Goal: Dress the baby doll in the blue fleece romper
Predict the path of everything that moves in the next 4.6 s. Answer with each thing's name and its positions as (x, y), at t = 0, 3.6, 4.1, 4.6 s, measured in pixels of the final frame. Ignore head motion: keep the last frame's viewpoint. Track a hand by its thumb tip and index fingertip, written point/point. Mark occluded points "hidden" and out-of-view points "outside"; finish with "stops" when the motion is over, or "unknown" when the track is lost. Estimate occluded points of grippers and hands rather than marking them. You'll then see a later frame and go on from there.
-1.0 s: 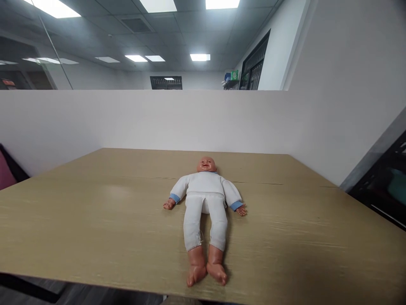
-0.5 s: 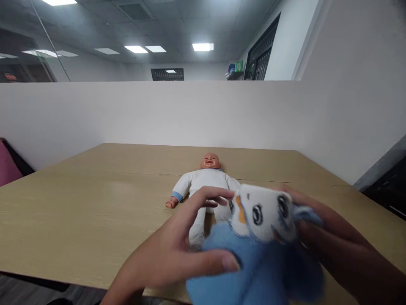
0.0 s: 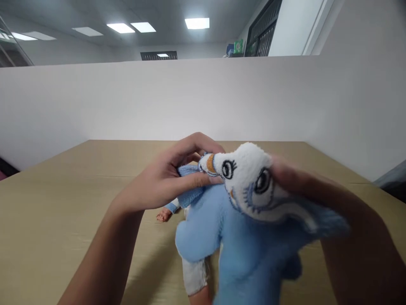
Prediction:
blue fleece romper: (251, 229) (221, 213) (224, 209) (222, 273)
right hand: (260, 174)/(224, 168) (252, 237)/(243, 226) (244, 233)/(217, 210) (226, 295)/(212, 240)

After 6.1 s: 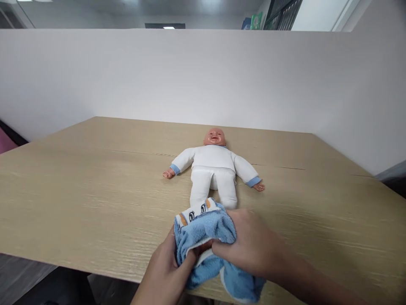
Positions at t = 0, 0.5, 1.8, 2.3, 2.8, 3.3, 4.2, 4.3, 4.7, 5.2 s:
blue fleece romper: (212, 246) (209, 245) (210, 219) (216, 227) (219, 227) (226, 231) (226, 228) (226, 229) (228, 226) (227, 216)
left hand: (199, 241)/(198, 224) (193, 240)/(195, 220) (184, 208)/(185, 193) (188, 228)/(189, 202) (224, 205)/(214, 199) (229, 223)/(238, 211) (228, 210)/(235, 214) (227, 219)/(236, 220) (216, 223)/(227, 221) (208, 231)/(233, 224)
right hand: (214, 244)/(216, 244) (209, 240)/(206, 227) (215, 235)/(207, 191) (237, 217)/(219, 193) (235, 202)/(223, 190) (243, 218)/(231, 204) (253, 241)/(232, 231) (257, 250)/(241, 240) (250, 231)/(229, 224) unknown

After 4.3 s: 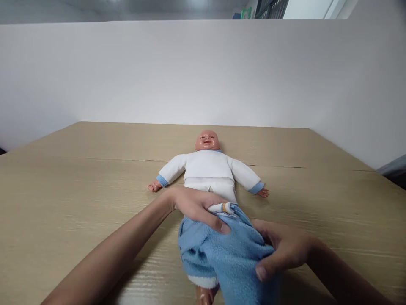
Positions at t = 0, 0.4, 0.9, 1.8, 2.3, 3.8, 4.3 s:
blue fleece romper: (226, 252) (227, 249) (225, 238) (228, 240) (232, 268) (226, 244) (217, 230)
left hand: (226, 242)/(236, 240) (213, 249)/(226, 242) (202, 263)/(234, 246) (236, 235)/(240, 231) (231, 271)/(234, 231) (215, 259)/(211, 231) (194, 220)/(193, 215)
right hand: (264, 280)/(244, 260) (254, 255)/(229, 242) unknown

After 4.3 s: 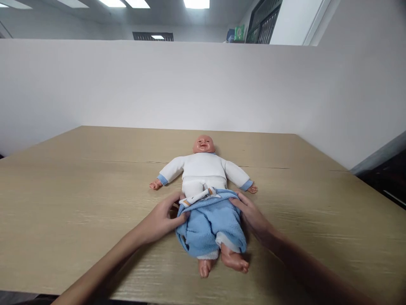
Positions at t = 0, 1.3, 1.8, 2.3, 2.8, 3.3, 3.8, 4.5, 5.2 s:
blue fleece romper: (211, 220) (201, 206) (202, 208) (200, 206) (200, 205) (209, 203) (202, 206) (202, 205) (200, 199)
left hand: (191, 211)/(190, 208) (183, 174)/(188, 176) (182, 185)/(188, 179) (182, 175)/(185, 177) (178, 192)/(180, 188) (185, 183)/(190, 179) (181, 181)/(184, 178) (182, 175)/(182, 180) (180, 168)/(184, 166)
right hand: (229, 196)/(227, 197) (224, 174)/(217, 175) (223, 178)/(217, 179) (222, 177)/(215, 178) (226, 199)/(219, 188) (228, 182)/(229, 193) (226, 181)/(218, 183) (224, 181)/(226, 185) (225, 174)/(219, 172)

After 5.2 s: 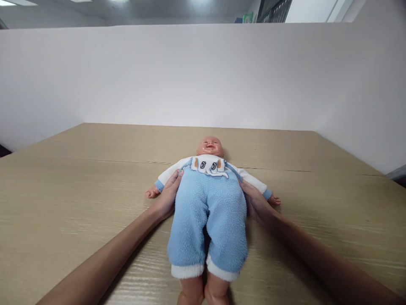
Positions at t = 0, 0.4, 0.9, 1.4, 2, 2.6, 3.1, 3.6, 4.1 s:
left hand: (184, 170)/(190, 167) (189, 177)/(194, 174) (187, 178)/(191, 173) (187, 171)/(191, 169) (185, 175)/(187, 179) (186, 171)/(188, 174) (180, 173)/(182, 170) (179, 180)/(179, 178) (171, 182)/(171, 179)
right hand: (237, 178)/(229, 175) (238, 179)/(230, 175) (238, 178)/(230, 173) (238, 179)/(229, 174) (237, 184)/(237, 188) (222, 169)/(224, 173) (181, 163)/(177, 163) (180, 160)/(176, 154) (191, 161)/(181, 159)

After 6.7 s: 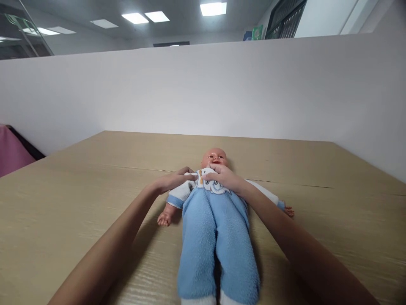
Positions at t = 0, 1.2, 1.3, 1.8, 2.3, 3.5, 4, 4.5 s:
right hand: (201, 178)/(208, 176) (240, 185)/(246, 188) (253, 194)/(256, 189) (275, 214)/(277, 200) (246, 181)/(251, 173) unknown

